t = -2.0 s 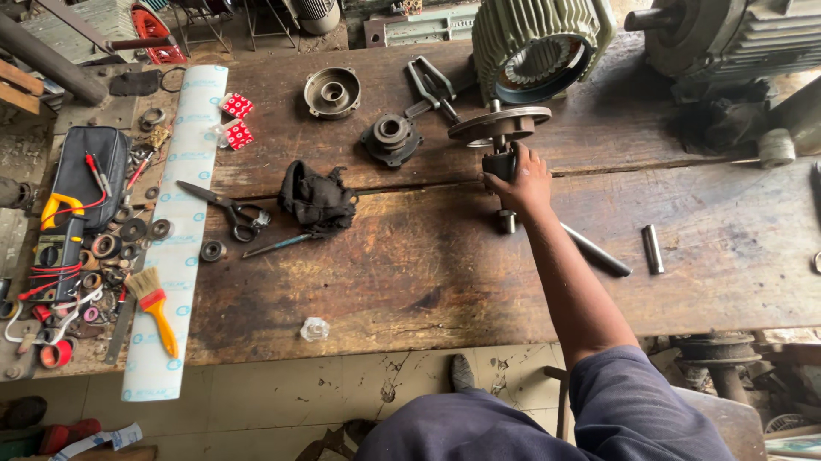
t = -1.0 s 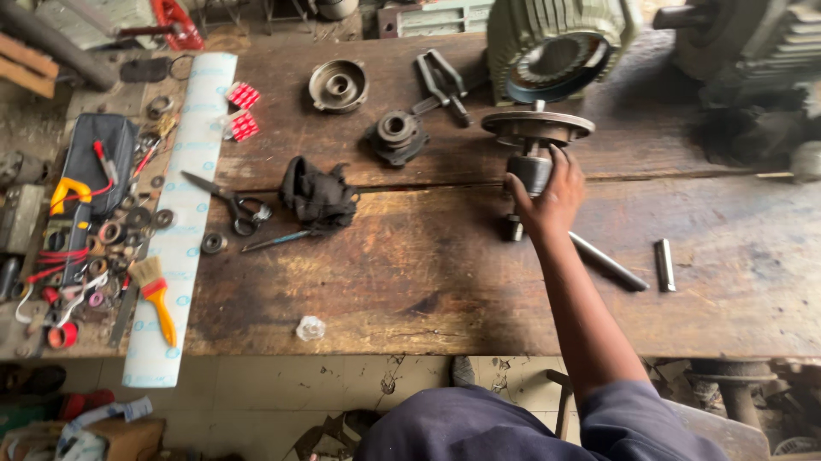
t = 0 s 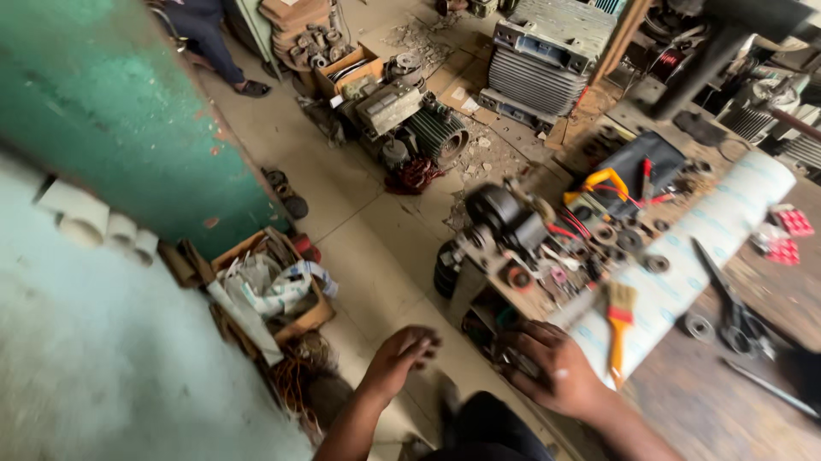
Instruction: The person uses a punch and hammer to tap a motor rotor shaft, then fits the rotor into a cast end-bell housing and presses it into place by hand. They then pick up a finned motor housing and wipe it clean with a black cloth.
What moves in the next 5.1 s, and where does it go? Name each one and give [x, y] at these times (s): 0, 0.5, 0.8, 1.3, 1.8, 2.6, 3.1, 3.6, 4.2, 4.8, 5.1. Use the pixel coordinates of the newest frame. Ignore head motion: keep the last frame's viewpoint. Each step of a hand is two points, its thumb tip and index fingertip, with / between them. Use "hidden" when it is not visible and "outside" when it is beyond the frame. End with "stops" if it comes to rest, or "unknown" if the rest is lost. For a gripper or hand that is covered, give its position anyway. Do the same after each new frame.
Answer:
small finned motor housing: hidden hidden hidden hidden hidden hidden [376, 16] [384, 77] [390, 86] [390, 38] outside
left hand: [426, 334]/[434, 333] [399, 168]/[408, 175] [401, 117]/[409, 121] [424, 39]/[435, 44] outside outside [393, 4]/[393, 9] [387, 61]/[388, 62] [392, 65]/[392, 65] [401, 52]/[401, 55] [409, 14]/[406, 11]
right hand: [515, 373]/[508, 334] [427, 193]/[409, 171] [397, 140]/[392, 120] [420, 42]/[435, 34] outside outside outside/[394, 2] [386, 81]/[374, 80] [393, 90]/[381, 92] [402, 39]/[385, 43] outside

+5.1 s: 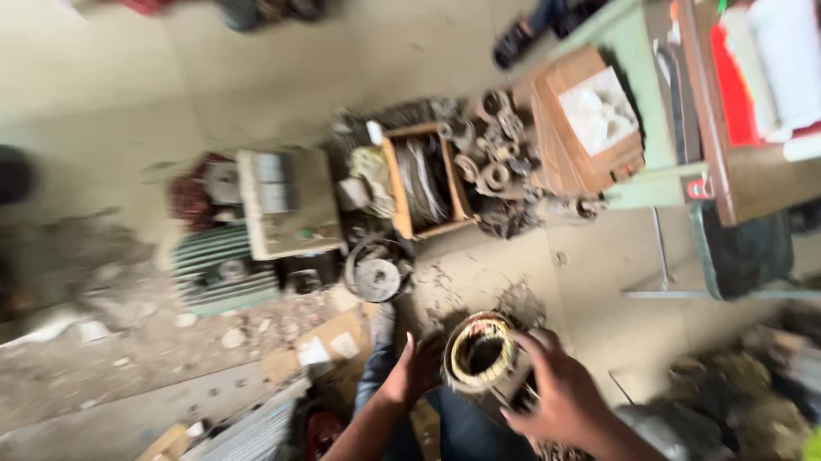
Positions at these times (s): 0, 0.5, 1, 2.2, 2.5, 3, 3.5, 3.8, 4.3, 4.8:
small finned motor housing: [490, 361] [295, 447] outside outside outside hidden hidden hidden hidden hidden
left hand: [412, 329]/[444, 332] [147, 423]/[213, 342] outside outside outside unknown
right hand: [506, 408]/[515, 328] outside outside outside outside unknown

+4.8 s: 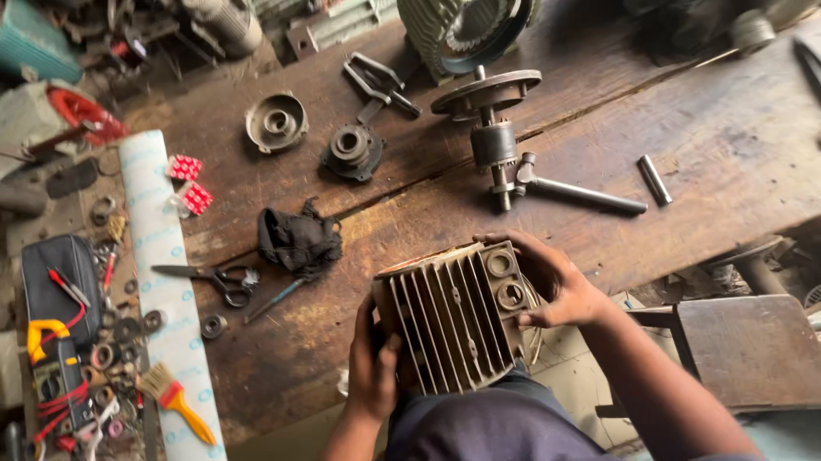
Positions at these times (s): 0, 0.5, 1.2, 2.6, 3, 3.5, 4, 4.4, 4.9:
small finned motor housing: [449, 318] [450, 261] [421, 268] [423, 254] [423, 254] [427, 257] [447, 271] [436, 270] [437, 271]
black cloth: [299, 239] [299, 239] [299, 239] [299, 239] [279, 248] [496, 371] [470, 290] [474, 277] [483, 292]
crumpled clear plastic wrapper: [344, 382] [344, 382] hidden [293, 402] [245, 299] [188, 178] stops
left hand: [389, 343]/[376, 285] [376, 279]/[424, 266] [408, 361]/[383, 322] [269, 425]/[265, 386] [212, 198]/[160, 174] [421, 276]/[430, 206] [423, 277]/[397, 230] stops
right hand: [522, 325]/[501, 234] [484, 262]/[470, 193] [443, 283]/[380, 232] [310, 292]/[280, 253] [304, 275]/[290, 260] [524, 389]/[505, 342] [478, 318]/[472, 303] [471, 289]/[461, 274] [483, 319]/[470, 310]

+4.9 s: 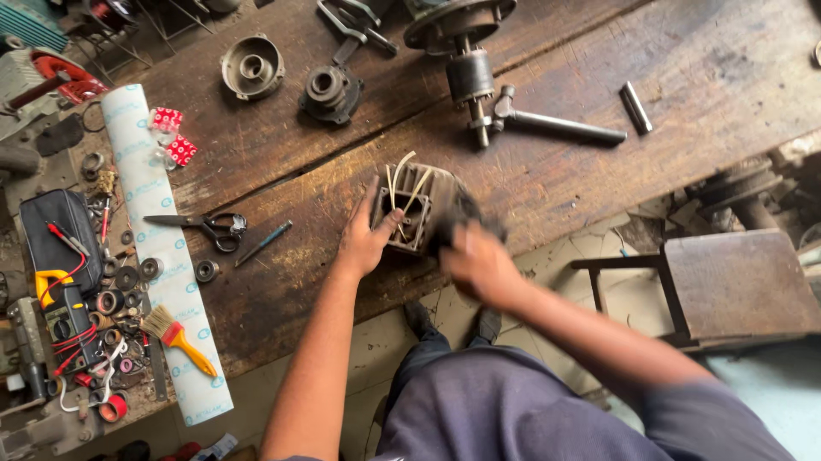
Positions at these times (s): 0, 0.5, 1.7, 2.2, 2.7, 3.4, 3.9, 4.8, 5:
small finned motor housing: [418, 209] [420, 209] [378, 206] [379, 217] [372, 214] [390, 216] [394, 212] [390, 223] [385, 220]
black cloth: [464, 228] [467, 206] [442, 248] [450, 231] [421, 271] [508, 240] [412, 153] [420, 194] [471, 284]
left hand: [403, 212]/[374, 175] [428, 215]/[378, 168] [342, 190]/[333, 168] [346, 197]/[323, 179] [337, 191]/[320, 178] [394, 229]/[364, 164] [392, 221]/[361, 167] [394, 235]/[388, 171] [387, 237]/[376, 174]
right hand: [465, 253]/[452, 245] [454, 227]/[444, 193] [429, 228]/[411, 217] [455, 221]/[452, 196] [433, 259]/[421, 242] [525, 229]/[517, 212] [423, 168]/[409, 141] [444, 218]/[431, 197] [450, 238]/[431, 223]

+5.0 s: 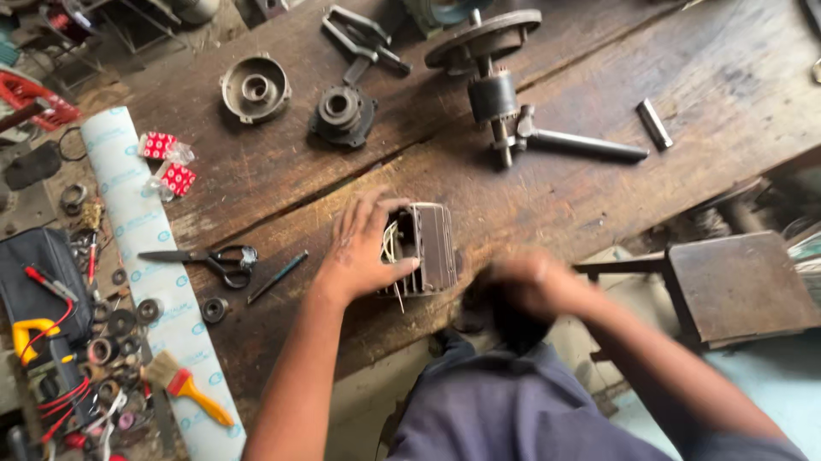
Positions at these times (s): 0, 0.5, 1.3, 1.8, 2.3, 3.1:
small finned motor housing: [413, 248] [381, 262] [371, 256] [372, 259] [354, 255] [398, 255]
black cloth: [505, 310] [420, 244] [395, 289] [489, 263] [430, 232] [481, 232]
left hand: [416, 267]/[401, 201] [360, 243]/[333, 215] [351, 232]/[341, 202] [354, 232]/[347, 197] [316, 224]/[324, 202] [349, 253]/[350, 216]
right hand: [482, 264]/[461, 249] [439, 250]/[433, 223] [413, 277]/[403, 272] [494, 259]/[490, 234] [442, 263]/[437, 248] [490, 235]/[474, 207]

